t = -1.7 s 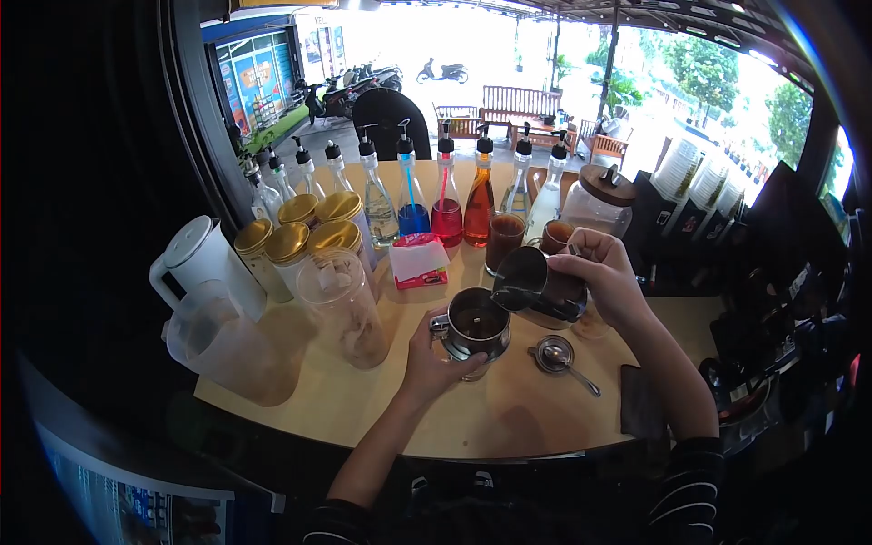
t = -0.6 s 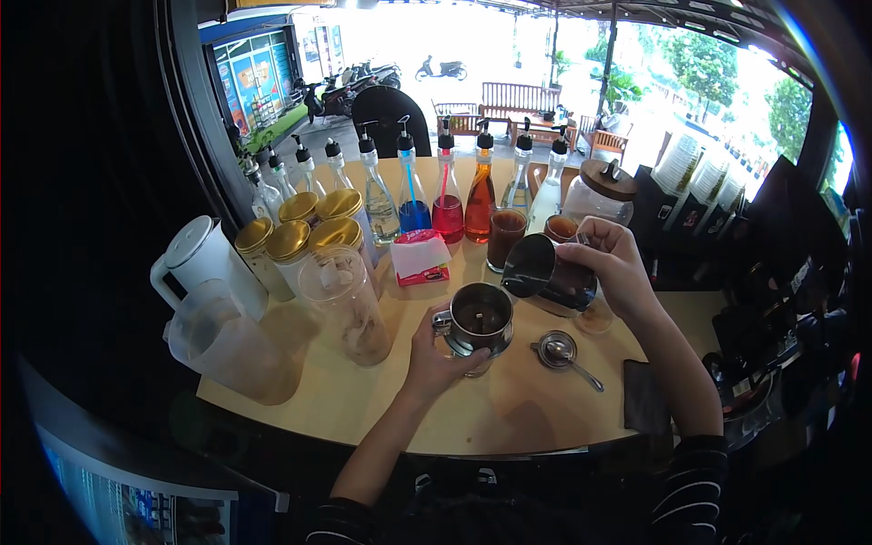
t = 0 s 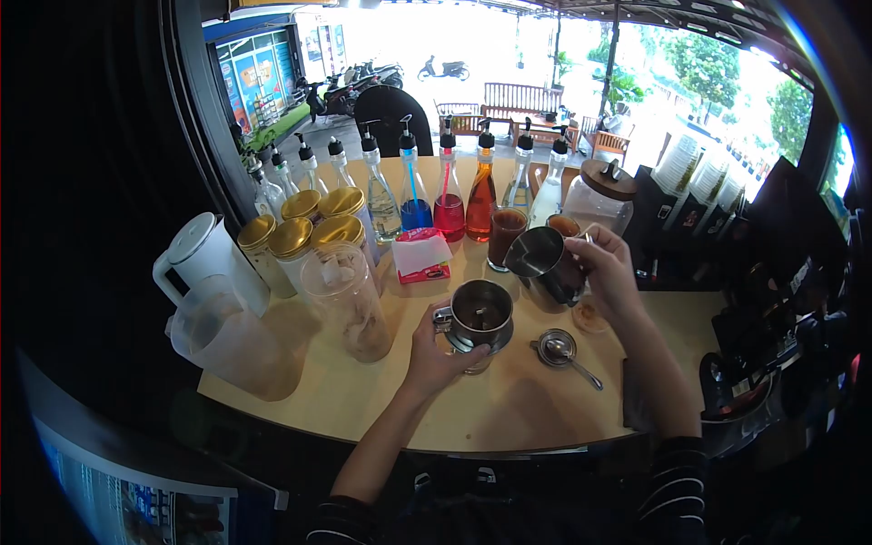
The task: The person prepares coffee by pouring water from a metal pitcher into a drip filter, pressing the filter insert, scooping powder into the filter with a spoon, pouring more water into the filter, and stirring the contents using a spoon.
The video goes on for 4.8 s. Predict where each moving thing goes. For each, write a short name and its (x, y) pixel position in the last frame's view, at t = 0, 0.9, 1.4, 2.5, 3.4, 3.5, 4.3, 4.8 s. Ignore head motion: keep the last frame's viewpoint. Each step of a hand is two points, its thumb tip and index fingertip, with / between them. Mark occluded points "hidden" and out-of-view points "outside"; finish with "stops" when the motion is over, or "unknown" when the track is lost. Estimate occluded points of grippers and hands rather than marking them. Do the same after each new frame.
stainless steel pitcher: (546, 266) (506, 281) stops
metal spoon: (574, 364) (574, 364) (575, 313) hidden (484, 310) (487, 310) (485, 305) (491, 301)
right hand: (568, 241)/(579, 249) (552, 315)/(557, 309) (591, 333)/(591, 331) (505, 332)/(504, 322) (507, 304)/(498, 305) (511, 309)/(499, 309) (499, 297)/(493, 296) (507, 291)/(503, 293)

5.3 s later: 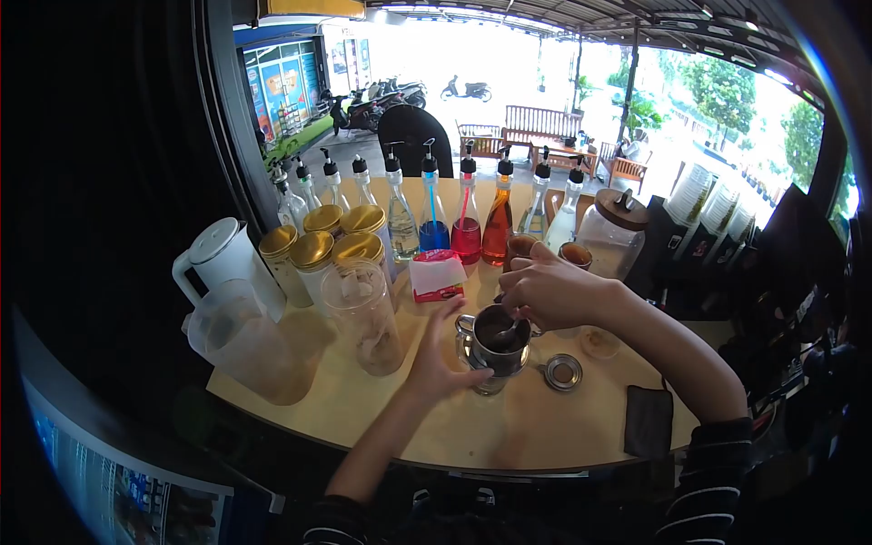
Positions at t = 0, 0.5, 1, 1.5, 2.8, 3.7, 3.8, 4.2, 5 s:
metal coffee drip filter: (499, 339) (500, 339) (488, 335) (482, 334) (493, 331) (491, 330) (492, 331) (489, 327) (484, 320)
metal spoon: (510, 330) (515, 333) (511, 335) (502, 334) (524, 330) (523, 322) (526, 323) (519, 321) (512, 312)
left hand: (490, 371)/(462, 307) (525, 363)/(469, 327) (507, 361)/(455, 301) (502, 361)/(472, 304) (510, 359)/(489, 296) (502, 363)/(489, 295) (500, 362)/(492, 295) unknown
right hand: (525, 314)/(524, 319) (527, 321)/(517, 308) (536, 348)/(529, 336) (514, 334)/(508, 327) (544, 331)/(534, 332) (537, 319)/(527, 321) (536, 316)/(526, 320) (530, 307)/(523, 310) (524, 309)/(516, 309)

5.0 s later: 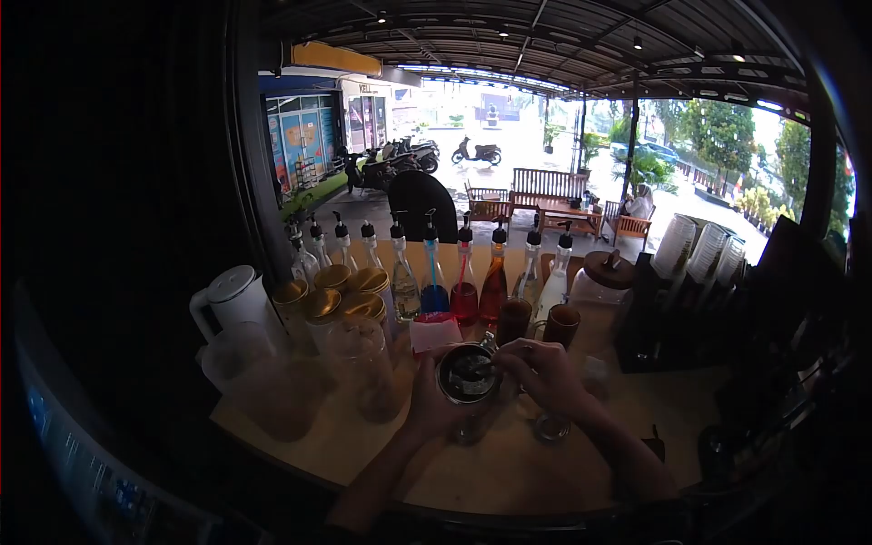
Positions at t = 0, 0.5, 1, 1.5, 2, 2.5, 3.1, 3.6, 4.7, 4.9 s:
metal spoon: (490, 365) (493, 376) (488, 393) (483, 397) (490, 399) (500, 386) (495, 380) (497, 370) (498, 360) (495, 367)
left hand: (492, 402)/(461, 350) (497, 395)/(454, 355) (495, 399)/(457, 356) (488, 410)/(468, 356) (486, 411)/(468, 355) (482, 414)/(470, 354) (485, 414)/(477, 356) (487, 409)/(461, 354) stops
right hand: (501, 363)/(495, 363) (505, 372)/(502, 368) (502, 400)/(495, 383) (500, 410)/(491, 392) (497, 405)/(494, 394) (508, 401)/(499, 393) (501, 376)/(495, 376) (503, 366)/(496, 368) (523, 349)/(514, 352) (517, 353)/(510, 357)

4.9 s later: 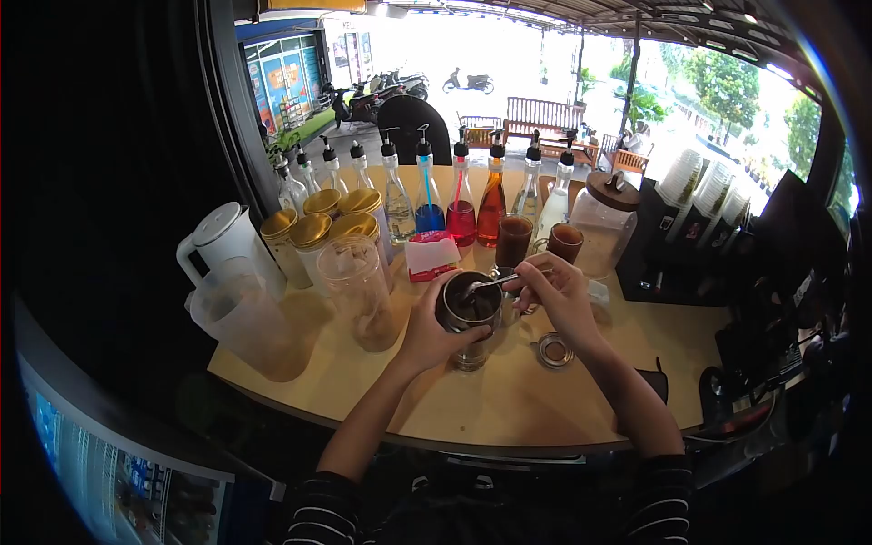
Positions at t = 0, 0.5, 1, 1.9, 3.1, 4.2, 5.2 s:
stainless steel pitcher: (508, 309) (508, 309) (508, 309) (541, 277) (485, 240) (495, 239) (537, 249)
metal spoon: (500, 282) (481, 286) (458, 271) (433, 285) (440, 285) (414, 281) (433, 284)
left hand: (488, 332)/(462, 271) (479, 308)/(460, 259) (468, 283)/(465, 277) (421, 281)/(423, 278) (437, 289)/(438, 280) (407, 279)/(406, 274) (429, 283)/(429, 278)
right hand: (523, 266)/(515, 271) (488, 285)/(492, 280) (537, 286)/(540, 278) (569, 268)/(569, 278) (524, 229)/(538, 228) (523, 220)/(539, 224) (559, 223)/(576, 229)

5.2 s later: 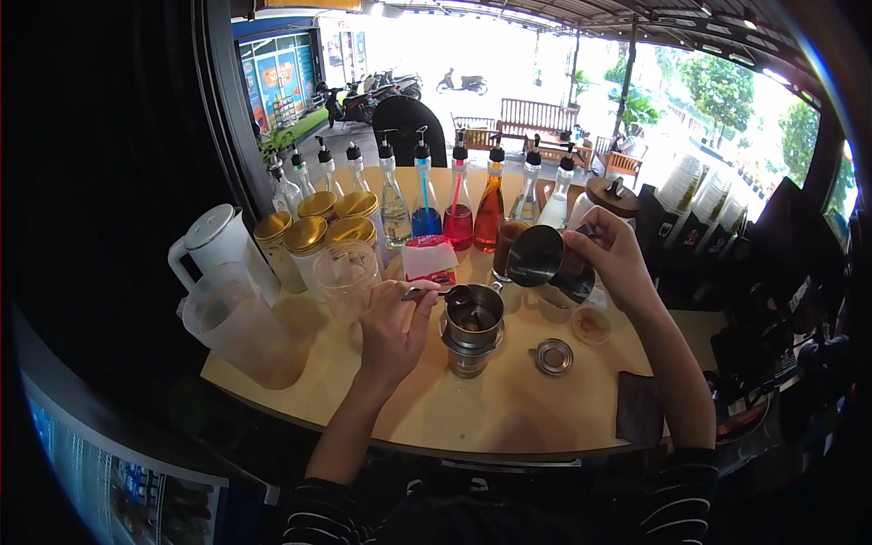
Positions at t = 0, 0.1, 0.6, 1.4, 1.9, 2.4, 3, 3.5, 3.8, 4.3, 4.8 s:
stainless steel pitcher: (549, 263) (551, 262) (525, 301) (520, 324) stops
metal coffee drip filter: (473, 317) (473, 317) (473, 317) (473, 317) (473, 315) (476, 307) (477, 296) (476, 299) (472, 296) stops
metal spoon: (436, 294) (439, 295) (459, 301) (498, 324) (484, 330) (495, 318) (505, 302) (509, 292) (498, 286) (502, 282) (575, 304)
left hand: (433, 294)/(432, 288) (435, 296)/(436, 289) (450, 310)/(456, 296) (489, 325)/(499, 309) (495, 344)/(465, 295) (498, 338)/(469, 279) (482, 333)/(477, 263) (483, 335)/(482, 269) (484, 330)/(468, 264) (487, 331)/(469, 265) (491, 318)/(461, 263)
right hand: (565, 232)/(581, 238) (567, 234)/(581, 240) (543, 280)/(554, 283) (504, 331)/(503, 291) (488, 339)/(484, 328) (511, 321)/(501, 312) (522, 308)/(516, 298) (523, 283)/(517, 280) (508, 285)/(498, 283) (515, 280)/(505, 277) (622, 301)/(607, 303)

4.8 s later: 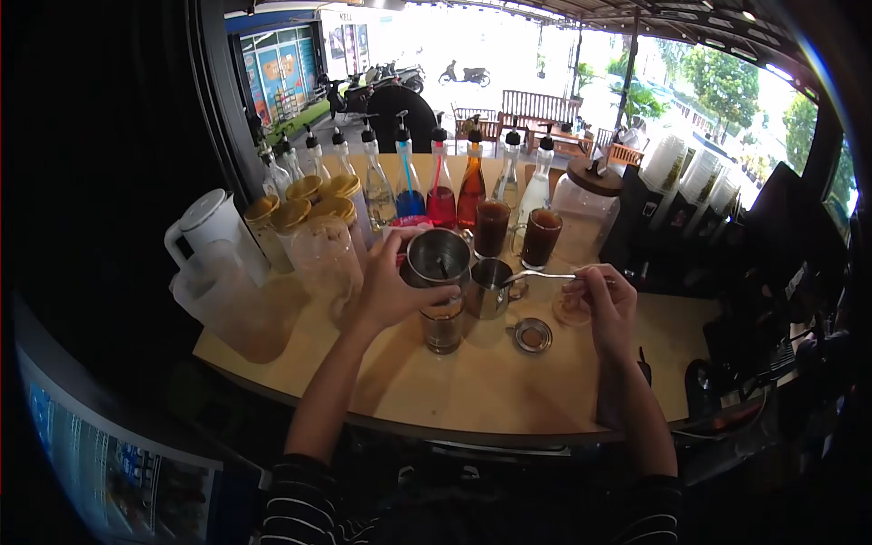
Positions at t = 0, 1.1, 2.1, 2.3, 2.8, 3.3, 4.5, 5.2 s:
stainless steel pitcher: (489, 289) (489, 289) (500, 268) (503, 251) (504, 241) (502, 242) (478, 218) (486, 225)
metal spoon: (541, 275) (520, 362) stops
left hand: (453, 288)/(424, 233) (457, 297)/(429, 250) (442, 305)/(420, 241) (440, 300)/(420, 237) (446, 301)/(430, 235) (448, 303)/(429, 240) (450, 302)/(432, 245) (443, 296)/(423, 237)
right hand: (589, 271)/(574, 273) (528, 345)/(520, 333) (536, 248)/(540, 259) (542, 231)/(548, 241) (532, 217)/(543, 222) (521, 220)/(534, 221) (487, 192)/(508, 193) (497, 199)/(516, 198)

